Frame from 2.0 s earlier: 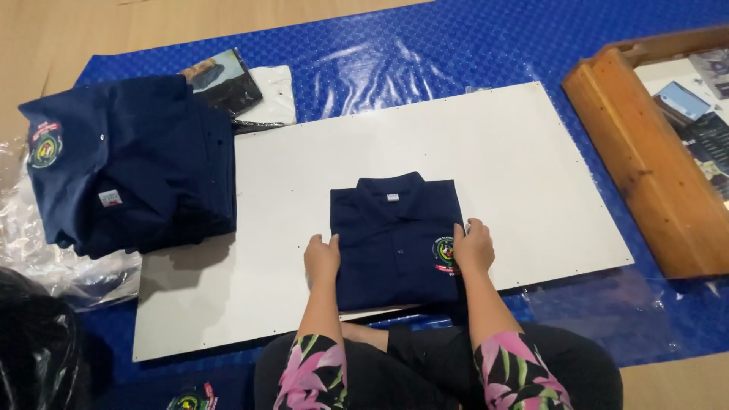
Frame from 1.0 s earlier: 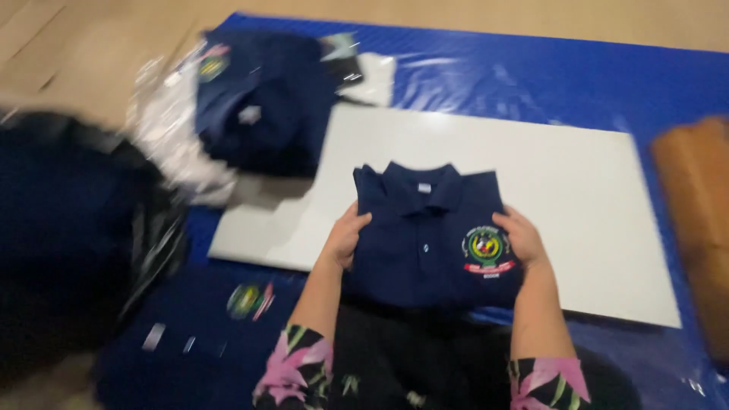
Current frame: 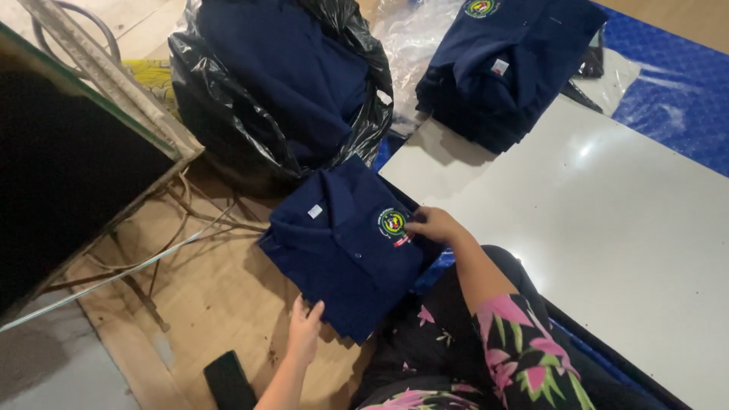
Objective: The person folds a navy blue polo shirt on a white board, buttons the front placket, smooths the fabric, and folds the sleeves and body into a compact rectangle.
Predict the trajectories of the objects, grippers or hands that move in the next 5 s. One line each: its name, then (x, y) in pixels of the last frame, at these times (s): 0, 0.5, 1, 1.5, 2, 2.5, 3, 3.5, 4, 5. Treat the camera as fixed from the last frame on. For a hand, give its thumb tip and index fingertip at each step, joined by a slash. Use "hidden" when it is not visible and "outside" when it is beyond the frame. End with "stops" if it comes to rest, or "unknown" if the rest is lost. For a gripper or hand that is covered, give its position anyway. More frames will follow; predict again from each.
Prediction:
folded navy polo shirt: (349, 246) (351, 247) (353, 250) (358, 249) (363, 258) stops
navy polo shirt with flag patch: (285, 68) (285, 68) (285, 68) (285, 68) (285, 68) (285, 68) (291, 62) (322, 136) (361, 165) (407, 168)
left hand: (320, 302)/(308, 289) (335, 323)/(325, 321) (332, 327)/(332, 332) (349, 329)/(344, 336) (375, 265)/(353, 235) (357, 192)/(334, 171) (316, 124)/(300, 112) (394, 187)/(393, 175) (402, 227)/(376, 209) (331, 168)/(319, 186)
right hand: (405, 227)/(413, 219) (423, 231)/(436, 235) (420, 232)/(431, 229) (436, 231)/(436, 227) (372, 276)/(378, 227) (382, 260)/(391, 230) (419, 219)/(428, 211) (459, 204)/(428, 210) (448, 173)/(453, 169) (547, 186)/(555, 190)

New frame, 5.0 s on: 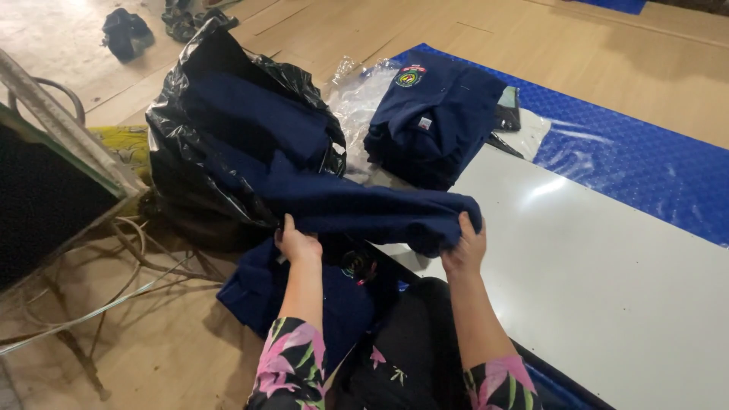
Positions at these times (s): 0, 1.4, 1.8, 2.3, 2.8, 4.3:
navy polo shirt with flag patch: (359, 208) (590, 299) (593, 300) (598, 302) (581, 323) (647, 254)
left hand: (285, 208)/(276, 226) (476, 243)/(458, 233) (483, 252)/(472, 244) (468, 224)/(472, 240) (504, 267)/(479, 259) (560, 151)/(569, 128)
right hand: (464, 210)/(472, 213) outside (670, 387)/(694, 389) (639, 369)/(625, 362) (665, 390)/(691, 391) outside

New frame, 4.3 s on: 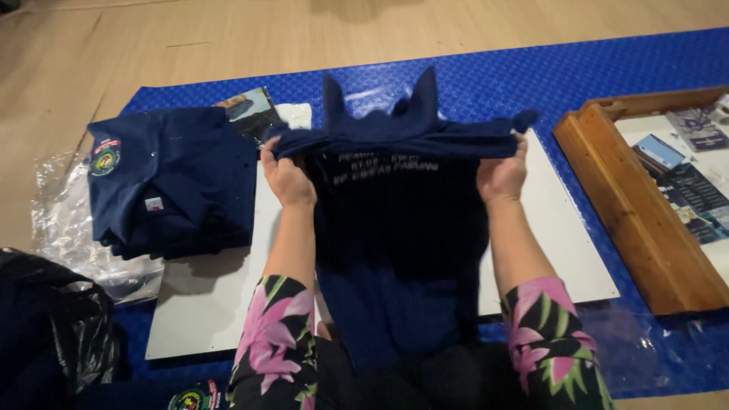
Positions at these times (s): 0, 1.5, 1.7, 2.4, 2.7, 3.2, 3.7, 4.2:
navy polo shirt with flag patch: (399, 216) (387, 228) (386, 237) (383, 264) stops
left hand: (293, 159)/(281, 137) (351, 275)/(355, 272) (358, 298)/(361, 298) (363, 303)/(370, 297) (375, 273)/(368, 273) (369, 263)/(367, 265) (376, 273)/(374, 274) (369, 283)/(372, 258)
right hand: (511, 137)/(511, 134) (429, 262)/(422, 264) (426, 287)/(424, 294) (388, 327)/(377, 305) (389, 330)/(381, 311) (381, 325)/(376, 307) (374, 284)/(374, 263) (375, 279)/(368, 276)

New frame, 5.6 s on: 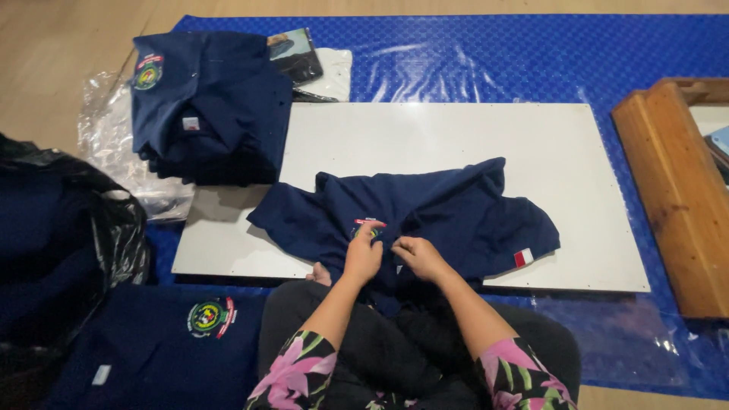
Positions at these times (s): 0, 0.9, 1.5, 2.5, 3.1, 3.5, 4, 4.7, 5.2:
left hand: (379, 243)/(383, 224) (388, 245)/(380, 242) (389, 243)/(387, 236) (380, 240)/(381, 234) (389, 249)/(384, 244) (393, 254)/(391, 248) (390, 249)/(389, 247) (395, 266)/(392, 262) (394, 275)/(392, 268)
right hand: (395, 248)/(392, 252) (400, 258)/(393, 257) (474, 221)/(501, 196) (403, 263)/(400, 258) (401, 251)/(404, 246) (401, 250)/(405, 248) (398, 249)/(400, 251) (402, 263)/(403, 270) (399, 271)/(401, 274)

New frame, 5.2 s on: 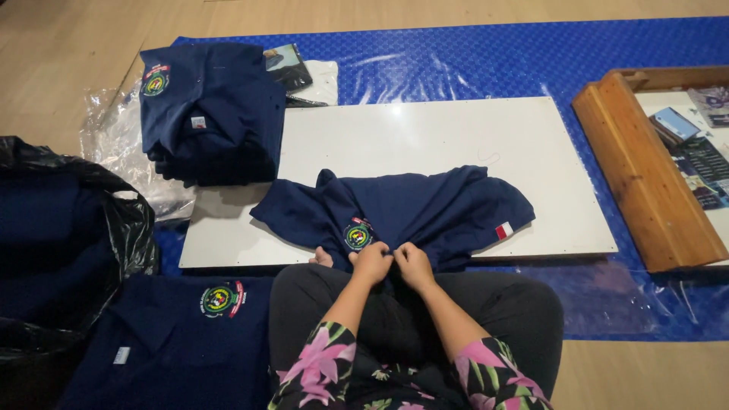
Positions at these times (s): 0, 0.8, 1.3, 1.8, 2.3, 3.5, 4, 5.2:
left hand: (391, 255)/(388, 249) (395, 244)/(393, 242) (391, 247)/(391, 242) (389, 243)/(389, 243) (390, 243)/(388, 238) (404, 257)/(400, 253) (395, 242)/(394, 243) (406, 251)/(393, 226)
right hand: (395, 250)/(397, 254) (394, 245)/(395, 247) (394, 245)/(395, 247) (393, 244)/(392, 246) (393, 243)/(391, 243) (402, 243)/(401, 247) (399, 240)/(398, 247) (404, 232)/(403, 206)

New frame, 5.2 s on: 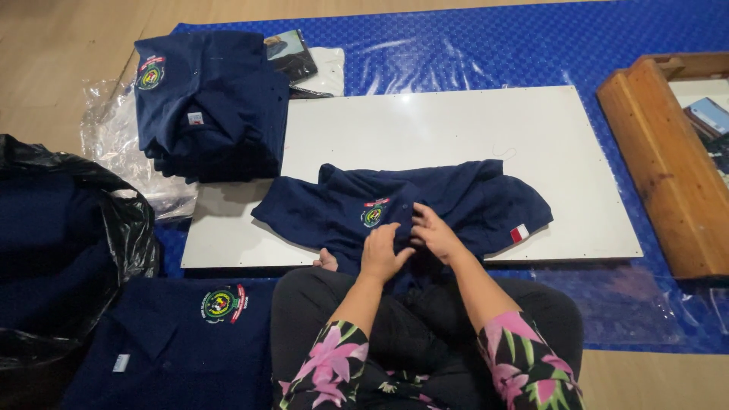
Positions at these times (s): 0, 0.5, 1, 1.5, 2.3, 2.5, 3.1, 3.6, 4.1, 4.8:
left hand: (412, 251)/(399, 225) (385, 231)/(381, 230) (389, 240)/(388, 236) (388, 231)/(384, 228) (400, 257)/(398, 255) (401, 249)/(399, 245) (399, 253)/(399, 251) (399, 242)/(395, 246) (394, 239)/(391, 244) (392, 247)/(394, 247)
right hand: (410, 231)/(410, 204) (405, 246)/(396, 234) (400, 249)/(393, 247) (408, 256)/(404, 253) (404, 264)/(408, 259) (402, 252)/(407, 250) (400, 253)/(408, 243) (402, 243)/(405, 232) (401, 236)/(390, 225) (397, 247)/(402, 246)

